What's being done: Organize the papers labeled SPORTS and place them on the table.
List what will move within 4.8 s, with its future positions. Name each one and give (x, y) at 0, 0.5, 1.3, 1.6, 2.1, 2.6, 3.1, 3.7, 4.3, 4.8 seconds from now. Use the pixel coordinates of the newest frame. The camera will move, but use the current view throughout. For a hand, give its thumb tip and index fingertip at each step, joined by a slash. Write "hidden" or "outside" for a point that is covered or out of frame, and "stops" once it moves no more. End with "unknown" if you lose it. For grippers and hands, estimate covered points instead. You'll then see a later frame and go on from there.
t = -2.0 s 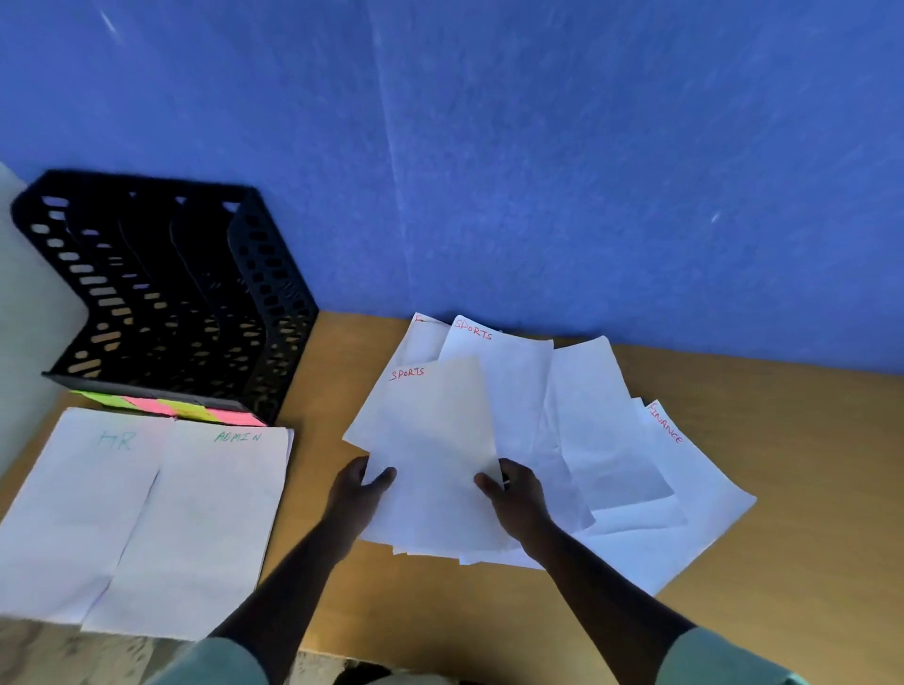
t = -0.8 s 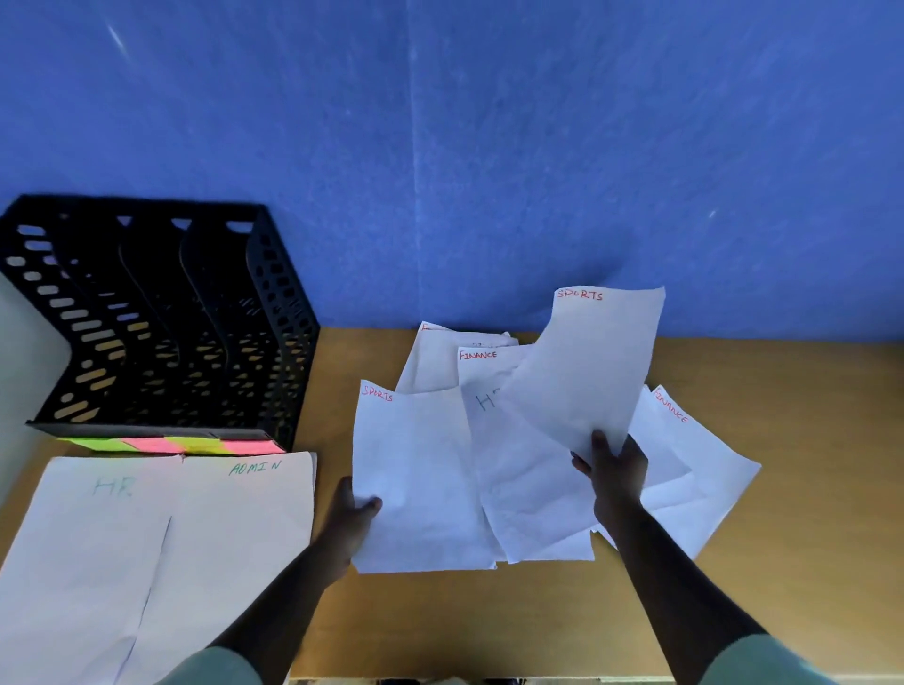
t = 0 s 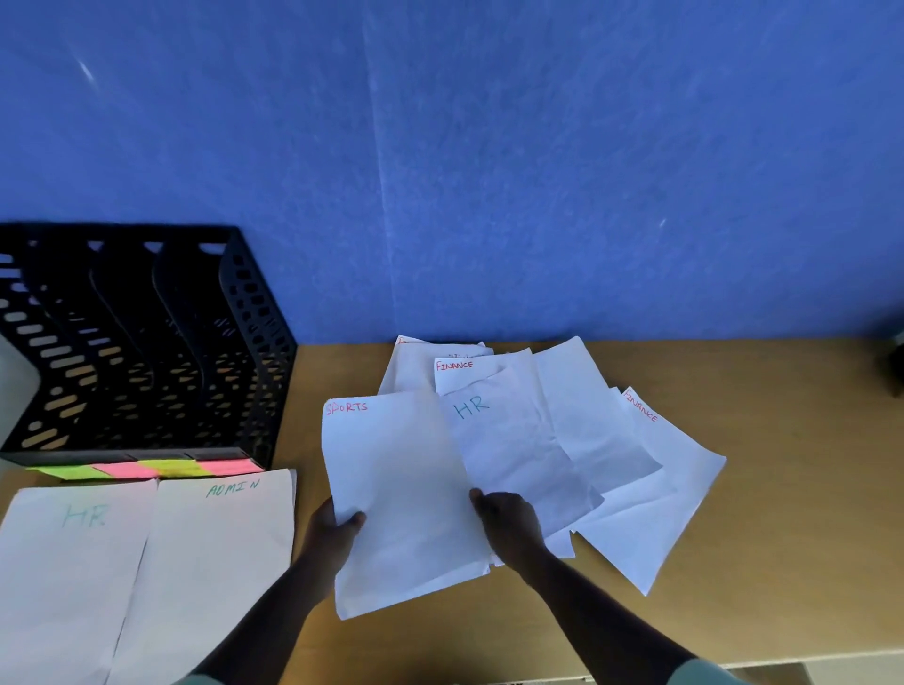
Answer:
stack of SPORTS papers: (410, 516) (369, 535) (394, 521) (385, 528) (391, 515) (434, 444) (416, 465) (376, 530) (362, 525) (405, 530)
SPORTS sheet: (404, 501) (363, 527) (393, 515) (385, 523) (391, 512) (433, 444) (415, 465) (376, 530) (362, 525) (405, 530)
SPORTS sheet: hidden hidden hidden hidden (501, 398) (501, 398) (501, 398) (459, 426) (458, 417) (463, 419)
HR sheet: (520, 449) (505, 466) (657, 446) stops
FINANCE sheet: (487, 373) (487, 373) (487, 373) (499, 451) (566, 437) (565, 428) stops
left hand: (360, 517)/(358, 497) (313, 551)/(318, 534) (349, 538)/(340, 518) (334, 544)/(331, 525) (343, 531)/(339, 515) (389, 464)/(386, 447) (351, 476)/(353, 468) (307, 545)/(309, 534) (303, 551)/(305, 541) (358, 526)/(360, 513)
right hand: (481, 487)/(483, 522) (546, 500)/(577, 483) (504, 500)/(502, 472) (475, 524)/(469, 478) (526, 486)/(540, 469) (479, 452)/(483, 448) (478, 458)/(480, 450) (452, 488)/(459, 438) (514, 435)/(500, 415) (491, 489)/(483, 478)

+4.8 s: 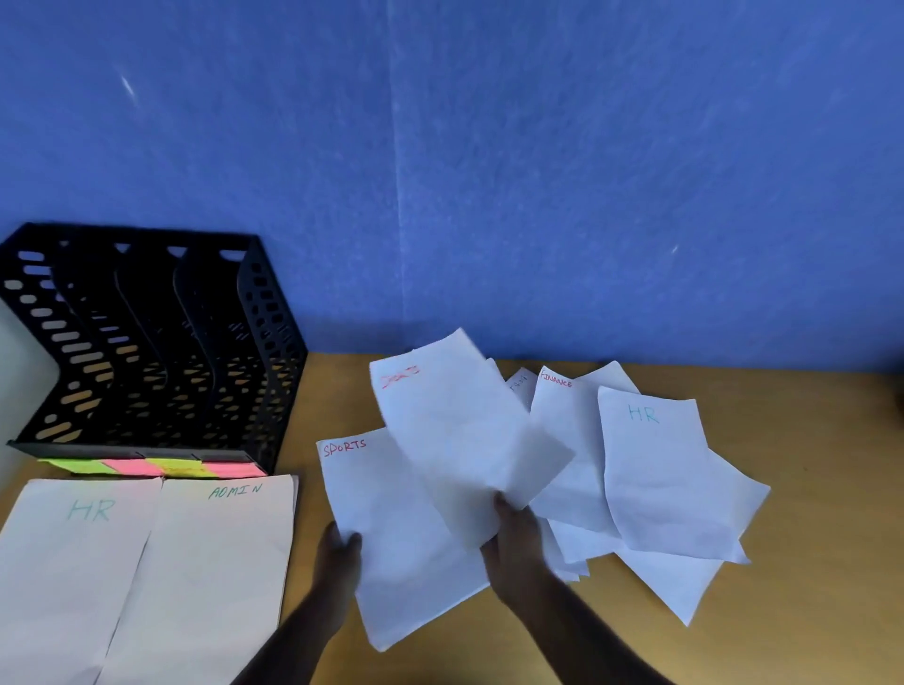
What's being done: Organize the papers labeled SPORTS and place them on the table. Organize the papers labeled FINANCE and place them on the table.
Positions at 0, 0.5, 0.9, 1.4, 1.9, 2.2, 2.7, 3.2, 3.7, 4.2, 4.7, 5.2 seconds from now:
stack of SPORTS papers: (403, 544) (403, 544) (420, 507) (477, 452) (445, 488) (419, 567) (345, 590) (345, 578) stops
SPORTS sheet: (466, 435) (417, 530) (424, 516) (480, 455) (448, 490) (420, 569) (343, 590) (345, 578) stops
FINANCE sheet: (433, 395) (433, 395) (433, 395) (433, 395) (433, 395) (433, 395) (433, 395) (433, 395) (495, 453) (542, 435) (610, 483) (533, 550)
left hand: (356, 536)/(359, 524) (383, 542)/(377, 528) (371, 535)/(369, 502) (411, 503)/(409, 475) (371, 515)/(383, 508) (343, 569)/(343, 571) (266, 603)/(257, 593) (332, 613)/(330, 582) (380, 612)/(366, 576) (420, 575)/(397, 550) (446, 487)/(477, 503) (419, 550)/(425, 538)
right hand: (491, 507)/(484, 496) (443, 601)/(441, 593) (501, 498)/(527, 484) (491, 491)/(489, 480) (506, 496)/(508, 507) (470, 567)/(463, 556) (399, 583)/(400, 569) (449, 502)/(465, 506) (500, 495)/(499, 489) (482, 481)/(485, 479) (586, 517)/(584, 520) (567, 533)/(569, 504)

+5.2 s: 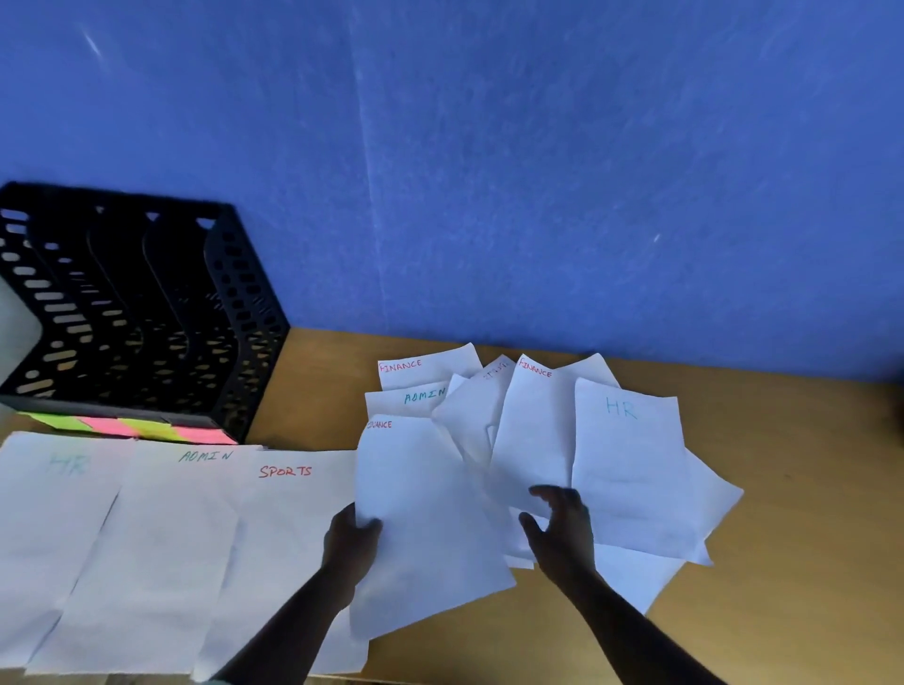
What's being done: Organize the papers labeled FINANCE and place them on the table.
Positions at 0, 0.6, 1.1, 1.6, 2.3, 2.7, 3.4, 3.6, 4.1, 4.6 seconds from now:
FINANCE sheet: (537, 435) (511, 427) (444, 517) (457, 514) (495, 492) (489, 498) (508, 480) (515, 472) (523, 425) (477, 373)
FINANCE sheet: (424, 523) (425, 529) (420, 508) (446, 513) (441, 434) (441, 433) (465, 408) (473, 402) hidden hidden
FINANCE sheet: (428, 369) (428, 369) (428, 369) (428, 369) (428, 369) (430, 364) (397, 323) (371, 335) (422, 493) (462, 517)
left hand: (372, 525)/(379, 514) (377, 515)/(389, 505) (405, 520)/(405, 511) (402, 499)/(412, 487) (364, 386)/(362, 388) (385, 379)/(379, 385) (340, 279)/(337, 278) (297, 281)/(297, 277) (333, 381)/(330, 385) (393, 406)/(388, 417)
right hand: (523, 521)/(529, 492) (506, 494)/(493, 477) (431, 599)/(426, 570) (498, 512)/(498, 506) (528, 493)/(530, 487) (522, 497)/(524, 495) (547, 487)/(550, 479) (551, 483)/(554, 476) (509, 465)/(507, 460) (516, 486)/(492, 486)

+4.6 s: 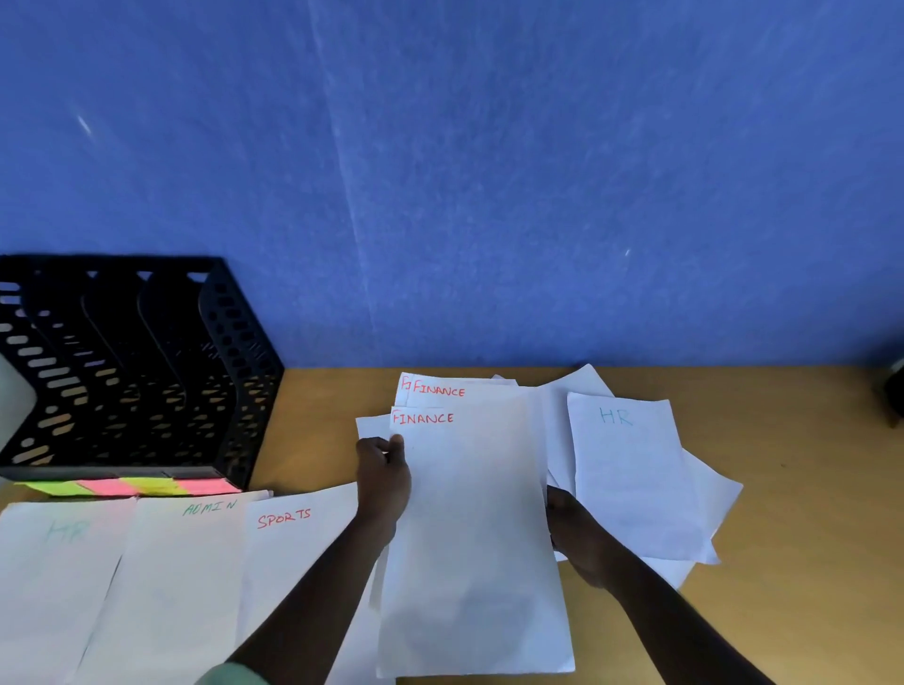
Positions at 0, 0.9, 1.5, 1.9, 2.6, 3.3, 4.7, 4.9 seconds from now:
FINANCE sheet: (473, 395) (525, 381) hidden hidden hidden hidden hidden hidden
FINANCE sheet: (473, 540) (522, 499) (529, 516) (494, 515) (454, 579) (450, 587) (507, 537) (510, 558)
left hand: (395, 437)/(390, 448) (464, 477)/(463, 467) (472, 533)/(470, 511) (437, 531)/(443, 530) (383, 562)/(377, 526) (381, 555)/(380, 526) (436, 586)/(436, 556) (447, 592)/(446, 558)
right hand: (522, 503)/(500, 505) (571, 462)/(577, 452) (556, 516)/(568, 499) (547, 513)/(556, 509) (523, 463)/(506, 463) (479, 506)/(486, 460) (545, 552)/(548, 536) (540, 577)/(539, 593)

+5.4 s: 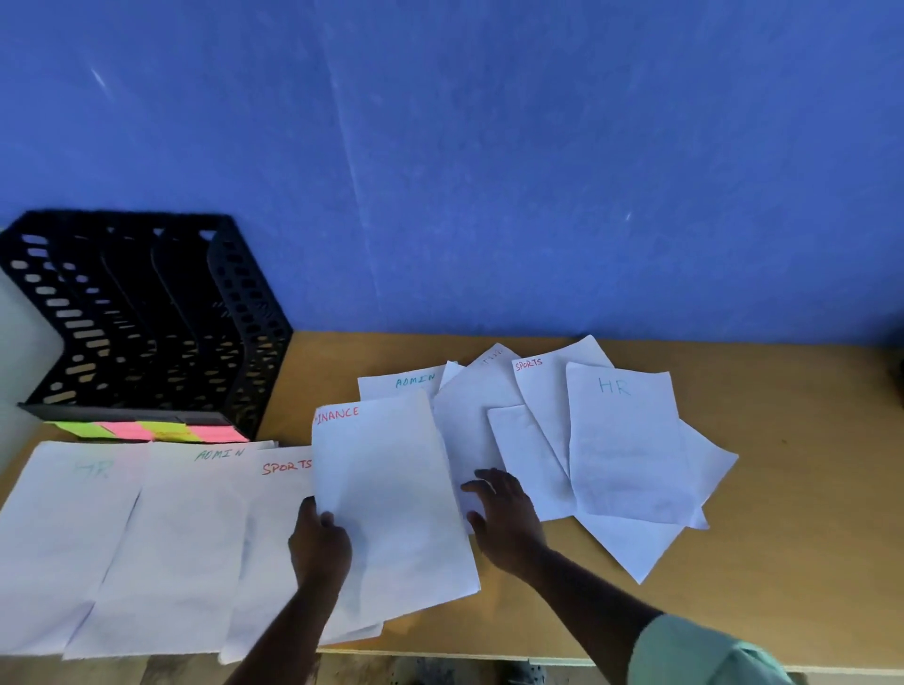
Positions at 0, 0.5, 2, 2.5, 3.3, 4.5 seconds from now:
FINANCE sheet: (393, 511) (345, 529) (451, 520) (492, 484) (486, 444) (465, 507)
FINANCE sheet: hidden hidden (505, 424) (543, 439) (491, 350) hidden
ADMIN sheet: (405, 386) (411, 436) (564, 431) stops
left hand: (321, 518)/(327, 507) (273, 547)/(283, 541) (395, 518)/(401, 506) (440, 485)/(447, 476) (425, 462)/(427, 438) (400, 492)/(401, 488)
right hand: (468, 507)/(463, 481) (412, 501)/(402, 463) (521, 522)/(517, 486) (543, 466)/(545, 483) (521, 457)/(528, 437) (514, 504)/(510, 498)

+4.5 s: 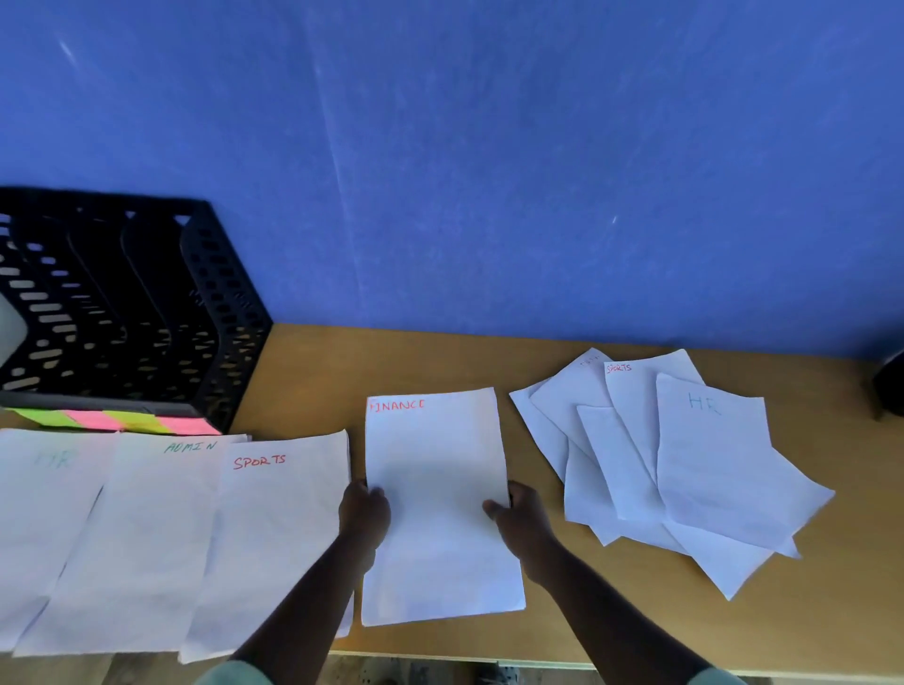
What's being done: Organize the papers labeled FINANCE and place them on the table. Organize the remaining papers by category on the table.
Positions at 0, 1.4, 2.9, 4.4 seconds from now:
HR sheet: (718, 463) (718, 463) (688, 452) (708, 465)
FINANCE sheet: (438, 506) (412, 526) (431, 523) (431, 523)
ADMIN sheet: (544, 431) (544, 431) (544, 431) (571, 482)
SPORTS sheet: (638, 405) (638, 405) (619, 395) (580, 396)
left hand: (373, 488)/(375, 485) (328, 530)/(336, 535) (540, 472)/(528, 448) (555, 491)/(552, 512)
right hand: (488, 504)/(485, 497) (474, 534)/(467, 531) (654, 422)/(646, 422) (644, 543)/(644, 533)

